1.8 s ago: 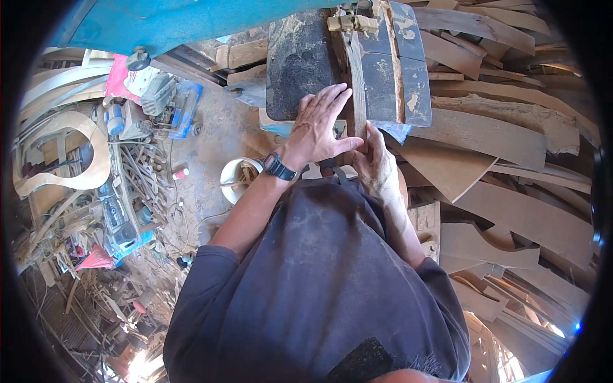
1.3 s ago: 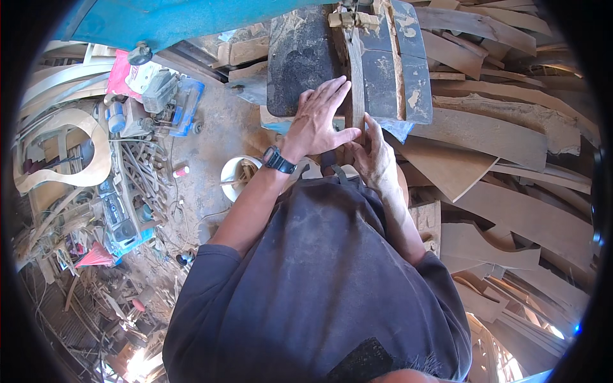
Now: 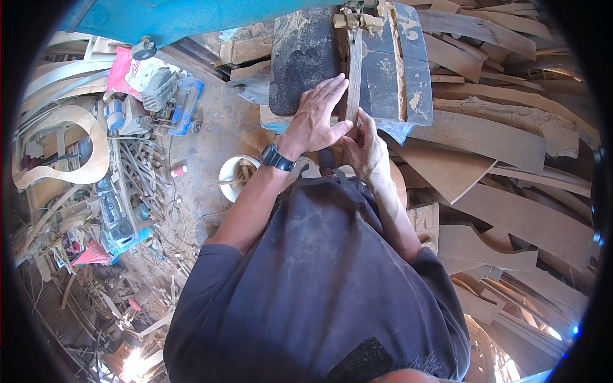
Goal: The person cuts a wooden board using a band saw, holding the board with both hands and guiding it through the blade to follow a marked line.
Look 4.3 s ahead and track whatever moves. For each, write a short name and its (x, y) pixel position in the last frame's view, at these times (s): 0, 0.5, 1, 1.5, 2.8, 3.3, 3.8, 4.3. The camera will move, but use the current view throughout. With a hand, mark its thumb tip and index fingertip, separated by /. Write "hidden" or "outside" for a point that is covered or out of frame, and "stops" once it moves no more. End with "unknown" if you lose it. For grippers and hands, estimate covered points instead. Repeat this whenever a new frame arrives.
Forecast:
long curved wooden board: (355, 73) (355, 70) (353, 68) (353, 66) (351, 61) (350, 59) stops
left hand: (348, 126)/(343, 80) (348, 139)/(343, 88) (344, 130)/(343, 85) (343, 129)/(342, 87) (334, 122)/(340, 83) (327, 120)/(336, 82) (318, 117)/(331, 81) (318, 115)/(330, 80)
right hand: (340, 139)/(360, 110) (348, 141)/(360, 109) (346, 138)/(357, 106) (345, 135)/(357, 104) (341, 130)/(351, 97) (333, 129)/(346, 95) (327, 128)/(342, 95) (327, 126)/(341, 93)

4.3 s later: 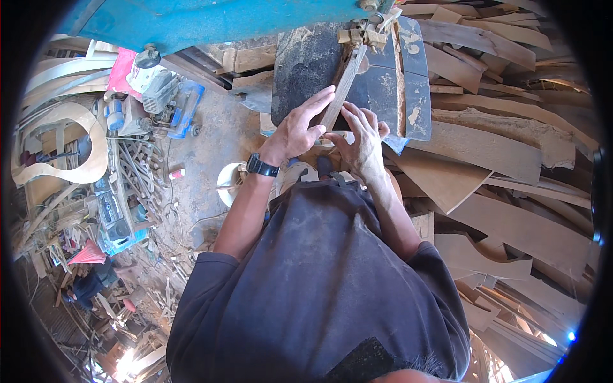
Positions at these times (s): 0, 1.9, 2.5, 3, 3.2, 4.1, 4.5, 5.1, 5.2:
left hand: (319, 128)/(332, 93) (322, 119)/(332, 91) (324, 119)/(333, 91) (325, 118)/(335, 90) (326, 118)/(335, 90) (332, 121)/(338, 93) (335, 118)/(340, 90) stops
right hand: (327, 139)/(342, 107) (328, 130)/(343, 103) (332, 129)/(344, 102) (333, 128)/(345, 102) (333, 128)/(345, 102) (338, 130)/(349, 104) (340, 127)/(349, 101) stops

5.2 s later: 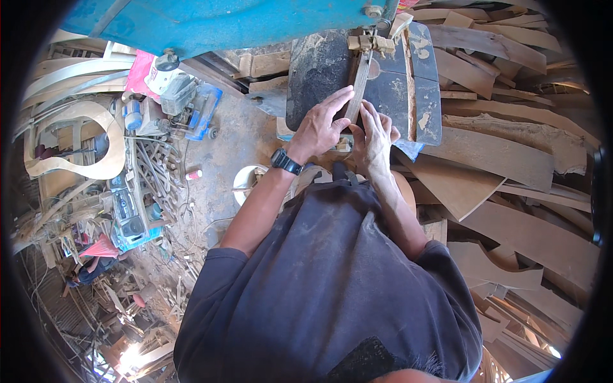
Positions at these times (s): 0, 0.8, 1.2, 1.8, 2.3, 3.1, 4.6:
long curved wooden board: (364, 68) (363, 64) (350, 95) (339, 114) (338, 129) (392, 167) (436, 142)
left hand: (348, 120)/(351, 91) (350, 113)/(352, 85) (340, 157)/(342, 130) (303, 151)/(311, 140) (291, 150)/(304, 134) (325, 104)/(328, 94) (315, 97)/(314, 97)
right hand: (352, 128)/(361, 104) (355, 119)/(363, 100) (353, 159)/(356, 135) (350, 185)/(361, 171) (359, 205)/(364, 193) (418, 244)/(423, 244) (461, 220)/(463, 218)

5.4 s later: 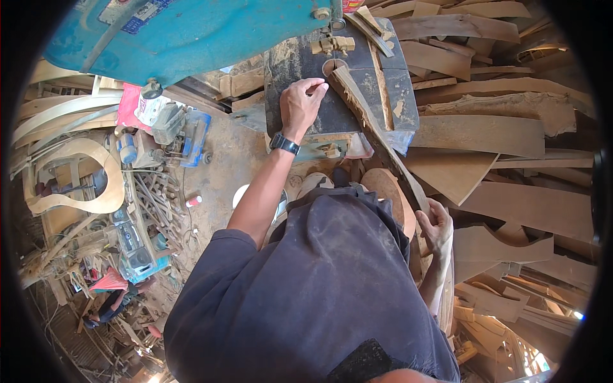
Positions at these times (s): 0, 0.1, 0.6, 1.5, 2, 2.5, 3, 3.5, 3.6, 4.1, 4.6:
long curved wooden board: (377, 133) (376, 133) (366, 138) (363, 143) (362, 141) (360, 139) (363, 140) (363, 140) (363, 140) stops
right hand: (418, 212)/(424, 201) (416, 214)/(422, 202) (399, 222)/(408, 207) (391, 225)/(401, 208) (390, 225)/(400, 207) (391, 225)/(399, 209) (388, 224)/(397, 213) (385, 223)/(395, 212) (387, 222)/(396, 212) (386, 220)/(397, 209) (379, 219)/(388, 209)

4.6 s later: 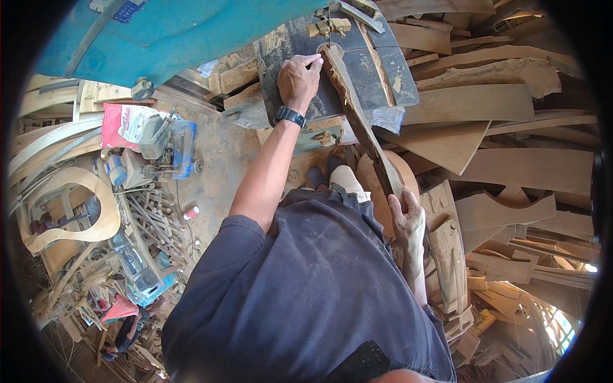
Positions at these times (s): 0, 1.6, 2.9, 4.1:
long curved wooden board: (361, 117) (367, 110) (356, 109) (345, 111)
right hand: (392, 197)/(399, 185) (405, 185)/(411, 174) (384, 186)/(392, 175) (364, 197)/(374, 181)

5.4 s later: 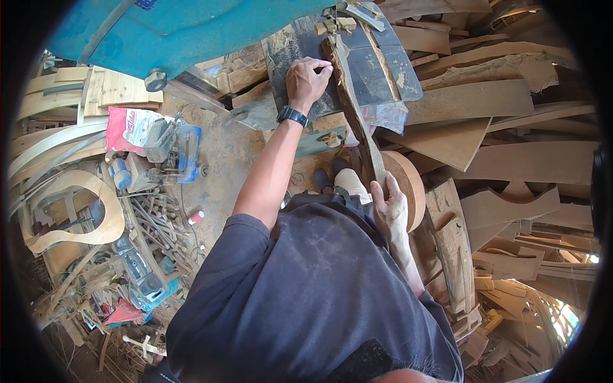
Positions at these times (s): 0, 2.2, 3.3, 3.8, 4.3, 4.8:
long curved wooden board: (353, 107) (367, 95) (364, 91) (360, 90) stops
right hand: (375, 182)/(382, 170) (407, 164)/(408, 152) (401, 159)/(400, 150) (390, 160)/(393, 150) (383, 161)/(385, 151) (380, 157)/(382, 148)

